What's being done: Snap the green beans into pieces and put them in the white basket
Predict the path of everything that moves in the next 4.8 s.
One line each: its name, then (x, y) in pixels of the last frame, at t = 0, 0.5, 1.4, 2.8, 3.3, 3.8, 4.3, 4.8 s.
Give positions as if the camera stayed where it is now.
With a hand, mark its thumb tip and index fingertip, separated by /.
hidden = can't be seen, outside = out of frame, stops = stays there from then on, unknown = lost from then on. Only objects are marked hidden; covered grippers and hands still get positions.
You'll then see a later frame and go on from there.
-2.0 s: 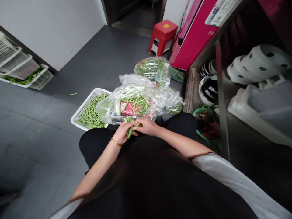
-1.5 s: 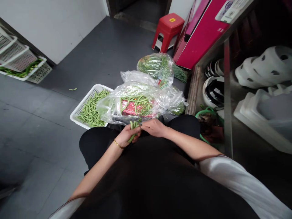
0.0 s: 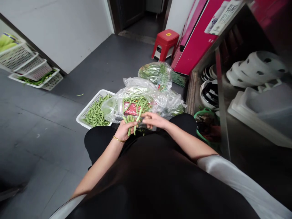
bunch of snapped green beans: (129, 124) (130, 123) (129, 123) (134, 129) (131, 125) (133, 125) (128, 123) (130, 124)
green bean: hidden hidden hidden (143, 113) (138, 122) hidden hidden hidden
left hand: (138, 122)/(138, 121) (136, 117)/(135, 120) (135, 122)/(134, 119) (143, 128)/(142, 127) (139, 123)/(136, 123) (139, 128)/(137, 124) (133, 122)/(133, 120) (136, 122)/(134, 120)
right hand: (142, 125)/(141, 122) (134, 127)/(136, 128) (139, 121)/(142, 122) (140, 120)/(141, 121) (138, 127)/(141, 127) (140, 126)/(144, 131) (147, 102)/(146, 102) (140, 129)/(136, 128)

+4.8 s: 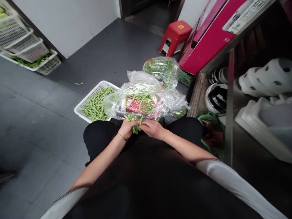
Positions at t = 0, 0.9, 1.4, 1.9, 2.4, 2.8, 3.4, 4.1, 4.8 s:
bunch of snapped green beans: (133, 123) (128, 123) (126, 119) (135, 121) (136, 128) (133, 126) (137, 127) (135, 128) (138, 130)
green bean: hidden hidden (141, 108) (138, 111) (145, 111) (149, 116) (148, 116) (143, 131) hidden
left hand: (141, 122)/(138, 120) (137, 123)/(135, 118) (135, 115)/(132, 116) (142, 117)/(138, 116) (144, 128)/(143, 123) (140, 122)/(137, 120) (145, 126)/(141, 121) (142, 126)/(140, 122) (144, 134)/(144, 126)
right hand: (143, 129)/(139, 128) (146, 128)/(148, 128) (142, 116)/(143, 115) (143, 125)/(145, 131) (145, 120)/(144, 120) (143, 125)/(142, 126) (148, 119)/(149, 116) (141, 126)/(145, 129) (145, 125)/(150, 130)

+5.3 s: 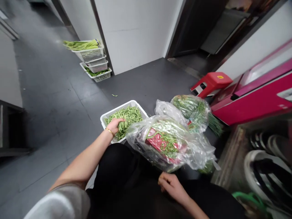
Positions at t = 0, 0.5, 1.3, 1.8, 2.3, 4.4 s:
clear plastic bag of green beans: (162, 143) (162, 143) (162, 139) (194, 129) (180, 126) (162, 132)
left hand: (128, 121)/(125, 119) (134, 115)/(131, 114) (136, 133)/(133, 127) (189, 83)/(191, 90) (160, 101)/(158, 104) (139, 124)/(136, 119)
right hand: (160, 176)/(162, 185) (159, 168)/(163, 178) (194, 153)/(200, 149) (230, 120)/(222, 122) (230, 101)/(219, 105) (175, 134)/(177, 131)

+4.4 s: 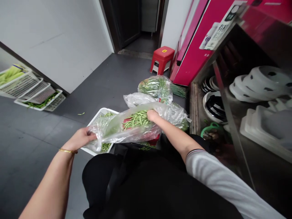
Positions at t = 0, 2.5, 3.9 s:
clear plastic bag of green beans: (135, 123) (148, 119) (144, 122)
left hand: (99, 132)/(97, 129) (99, 138)/(100, 138) (141, 134)/(141, 135)
right hand: (145, 119)/(146, 116) (161, 131)/(161, 128) (186, 161)/(181, 157)

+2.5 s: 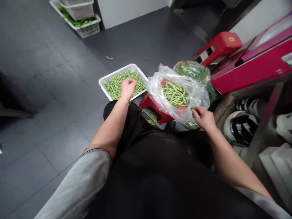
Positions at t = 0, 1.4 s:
clear plastic bag of green beans: (177, 96) (170, 97)
left hand: (136, 83)/(136, 83) (162, 106)/(159, 106)
right hand: (192, 111)/(190, 109) (196, 145)/(192, 140)

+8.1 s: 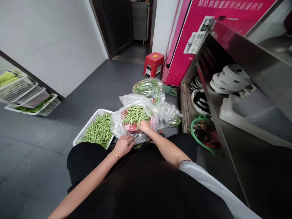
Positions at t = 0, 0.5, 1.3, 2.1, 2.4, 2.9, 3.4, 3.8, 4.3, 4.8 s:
small bunch of green bean pieces: hidden (131, 131) (139, 138) (130, 140) (129, 142) (130, 140) (130, 149) (123, 138) (133, 135) (132, 140)
green bean: hidden hidden hidden (139, 128) (139, 132) (135, 138) hidden hidden hidden hidden
green bean: hidden hidden hidden hidden hidden hidden hidden (143, 119) (140, 126) (136, 144)
left hand: (135, 142)/(136, 139) (133, 129)/(134, 128) (141, 133)/(144, 137) (138, 140)/(136, 142) (137, 143)/(133, 144) (134, 136)/(133, 137) (136, 151)/(136, 149) (128, 136)/(130, 136) (137, 127)/(141, 130) (139, 140)/(143, 143)
right hand: (137, 124)/(140, 127) (144, 131)/(140, 136) (146, 118)/(146, 123) (135, 138)/(140, 139) (135, 137)/(139, 140) (131, 147)/(136, 151) (135, 145)/(139, 150) (142, 128)/(143, 126) (144, 125)/(145, 127) (143, 155)/(143, 151)

